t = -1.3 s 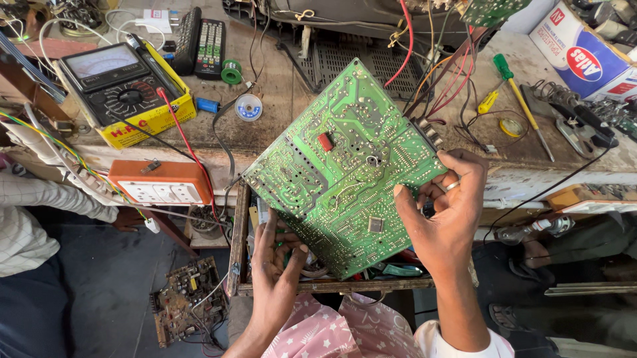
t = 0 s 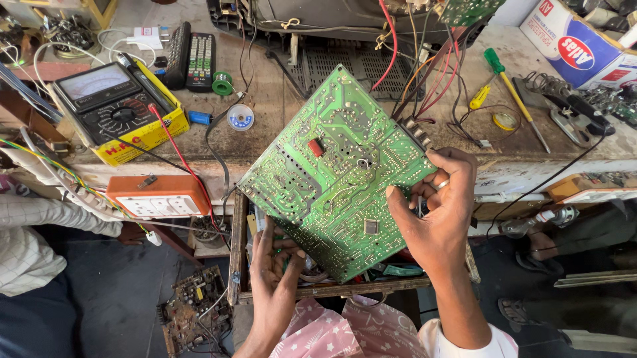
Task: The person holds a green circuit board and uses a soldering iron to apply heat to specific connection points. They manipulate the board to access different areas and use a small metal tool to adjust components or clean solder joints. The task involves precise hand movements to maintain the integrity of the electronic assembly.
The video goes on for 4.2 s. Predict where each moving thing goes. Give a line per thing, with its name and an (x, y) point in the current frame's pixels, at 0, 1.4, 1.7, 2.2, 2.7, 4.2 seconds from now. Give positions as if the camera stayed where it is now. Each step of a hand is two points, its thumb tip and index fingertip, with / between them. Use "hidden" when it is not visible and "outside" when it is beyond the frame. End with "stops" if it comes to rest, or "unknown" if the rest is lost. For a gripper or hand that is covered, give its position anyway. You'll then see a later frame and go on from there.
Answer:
green circuit board: (337, 176) (340, 174) (343, 174) (347, 161) (360, 169) (360, 169)
blue and white desoldering wick spool: (240, 117) (240, 117) (240, 117) (240, 117) (240, 117) (290, 232)
left hand: (299, 257)/(271, 216) (305, 260)/(278, 220) (305, 259)/(278, 221) (307, 260)/(266, 213) (262, 122)/(248, 115) (316, 200)/(302, 173)
right hand: (389, 191)/(430, 158) (401, 184)/(435, 152) (404, 183)/(439, 148) (403, 253)/(425, 238) (584, 167)/(581, 167) (547, 178)/(546, 172)

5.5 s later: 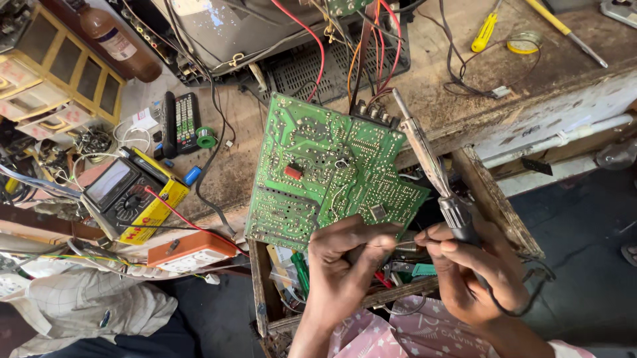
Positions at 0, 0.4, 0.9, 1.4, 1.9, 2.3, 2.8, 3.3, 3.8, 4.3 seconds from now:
black-handled soldering iron: (446, 197) (416, 197) (406, 197) (455, 179) (464, 209) (459, 206) (455, 206) (448, 200) (435, 204) (440, 213)
left hand: (393, 239)/(393, 220) (406, 251)/(398, 239) (403, 233)/(404, 233) (363, 180)/(360, 177) (361, 165)/(358, 161) (362, 163)/(359, 160) (361, 166)/(359, 162) (360, 166)/(357, 162) (363, 168)/(360, 167) (365, 169)/(361, 161)
right hand: (432, 244)/(443, 236) (425, 237)/(424, 232) (416, 237)/(418, 235) (460, 207)/(469, 185) (492, 233)/(504, 216) (490, 234)/(502, 215) (489, 233)/(500, 215) (487, 227)/(495, 208) (465, 226)/(485, 208) (460, 228)/(484, 211)

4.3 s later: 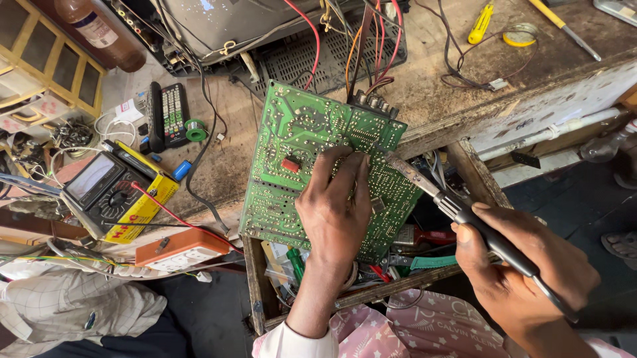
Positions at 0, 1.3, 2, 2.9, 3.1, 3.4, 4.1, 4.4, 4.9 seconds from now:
black-handled soldering iron: (454, 208) (457, 209) (457, 209) (530, 198) outside (616, 141) (590, 172) (493, 210) (461, 212)
left hand: (364, 162)/(360, 154) (362, 164)/(359, 156) (361, 165)/(357, 158) (416, 133)/(414, 127) (491, 98)/(489, 94) (503, 83)/(499, 80) (478, 124)/(470, 123) (361, 166)/(359, 163) (357, 166)/(352, 161)
right hand: (464, 221)/(488, 203) (473, 222)/(487, 201) (474, 221)/(488, 201) (570, 220)/(580, 202) outside outside (631, 198)/(622, 179) (523, 220)/(527, 202) (482, 227)/(494, 204)

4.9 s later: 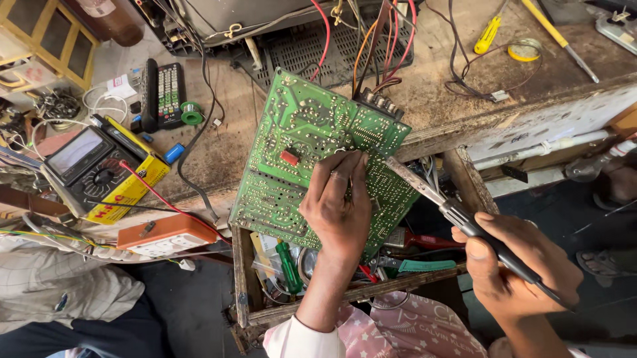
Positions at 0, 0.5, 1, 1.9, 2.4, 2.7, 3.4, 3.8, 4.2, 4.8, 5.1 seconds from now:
black-handled soldering iron: (456, 212) (459, 214) (448, 212) (449, 211) (450, 213) (450, 213) (447, 218) (560, 170) (454, 60) (391, 69) (376, 73)
left hand: (360, 159)/(356, 153) (359, 160)/(355, 153) (362, 162)/(359, 155) (362, 161)/(359, 155) (363, 162)/(361, 155) (364, 162)/(360, 156) (364, 158)/(360, 153) (268, 132)/(266, 142) (241, 97)/(241, 96) (247, 103)/(248, 109) (247, 103)/(247, 107)
right hand: (476, 227)/(488, 207) (479, 228)/(490, 208) (465, 229)/(477, 206) (464, 232)/(478, 208) (464, 231)/(478, 208) (465, 232)/(480, 210) (461, 235)/(475, 213) (576, 201)/(563, 191) (473, 14)/(490, 33) (381, 24)/(421, 46) (362, 40)/(420, 54)

